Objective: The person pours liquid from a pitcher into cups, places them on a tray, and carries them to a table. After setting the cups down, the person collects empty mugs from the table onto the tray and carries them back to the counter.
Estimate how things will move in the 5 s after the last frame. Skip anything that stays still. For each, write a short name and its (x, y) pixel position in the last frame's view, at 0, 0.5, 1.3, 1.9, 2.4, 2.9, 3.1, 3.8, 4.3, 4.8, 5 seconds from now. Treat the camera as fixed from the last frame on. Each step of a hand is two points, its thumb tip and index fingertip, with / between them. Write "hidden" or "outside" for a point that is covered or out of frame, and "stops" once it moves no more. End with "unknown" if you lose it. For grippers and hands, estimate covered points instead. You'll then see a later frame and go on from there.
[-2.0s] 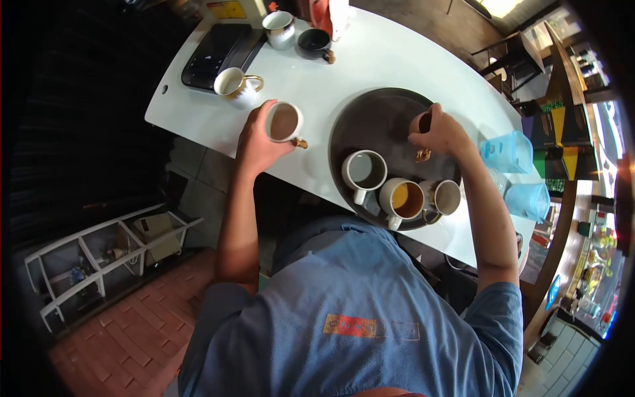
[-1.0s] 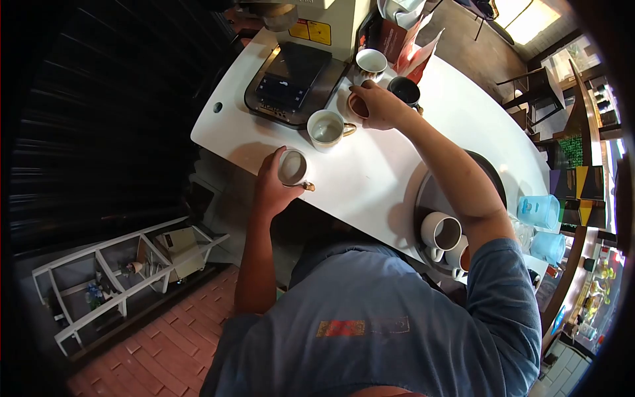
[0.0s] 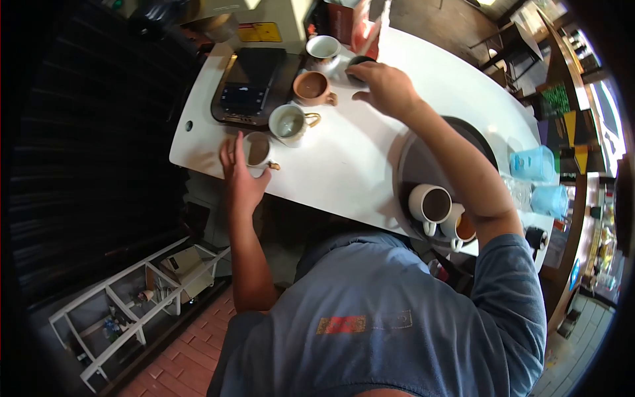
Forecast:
white mug with grey interior: (430, 203) (430, 203) (432, 202) (361, 183) (339, 167) (349, 143) (356, 133) (363, 102) stops
white mug with gold handle: (493, 219) (493, 219) (497, 213) (456, 110) (409, 77) (403, 67) stops
left hand: (269, 167)/(244, 132) (409, 193)/(409, 157) (438, 219)/(439, 179) (377, 198)/(353, 157) (353, 182)/(331, 143) (361, 158)/(345, 119) (366, 148)/(350, 108) (384, 109)/(350, 83) (389, 126)/(344, 114) (366, 184)/(331, 175) (353, 196)/(322, 185)
right hand: (357, 91)/(352, 68) (486, 176)/(491, 156) (495, 223)/(504, 192) (455, 122)/(465, 88) (410, 87)/(415, 58) (398, 72)/(416, 44) (424, 77)/(441, 57) (491, 205)/(498, 193) (475, 235)/(475, 228) (455, 238)/(481, 205) (456, 230)/(476, 201)

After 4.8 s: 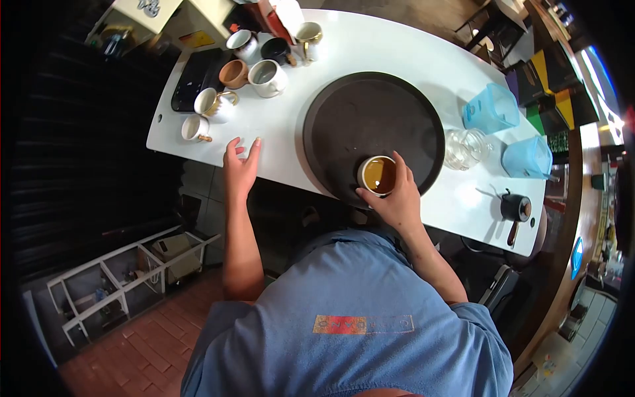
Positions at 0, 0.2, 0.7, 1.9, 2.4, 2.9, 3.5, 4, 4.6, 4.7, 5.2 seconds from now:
white mug with yellow interior: (378, 176) (373, 169) (259, 115) (240, 110) (240, 110) (240, 110) (240, 110) (240, 110) hidden hidden hidden
round dark serving tray: (374, 139) (374, 139) (374, 139) (374, 139) (373, 140) (342, 159) (245, 311) (246, 345) (246, 353) stops
left hand: (259, 139)/(239, 138) (246, 151)/(230, 147) (197, 189)/(192, 185) (209, 175)/(208, 170) (310, 174)/(302, 165) (293, 192)/(272, 187) (239, 361)/(236, 353) (267, 372)/(270, 370) (270, 368)/(275, 366) (271, 368)/(278, 367) (271, 370)/(281, 370)
right hand: (363, 190)/(397, 151) (364, 181)/(389, 147) (250, 134)/(261, 93) (232, 127)/(256, 87) (408, 105)/(435, 90) (388, 115)/(407, 99) (250, 264)/(246, 247) (217, 318)/(214, 312) (221, 340)/(215, 336) (222, 339)/(215, 336) (224, 336)/(220, 332)

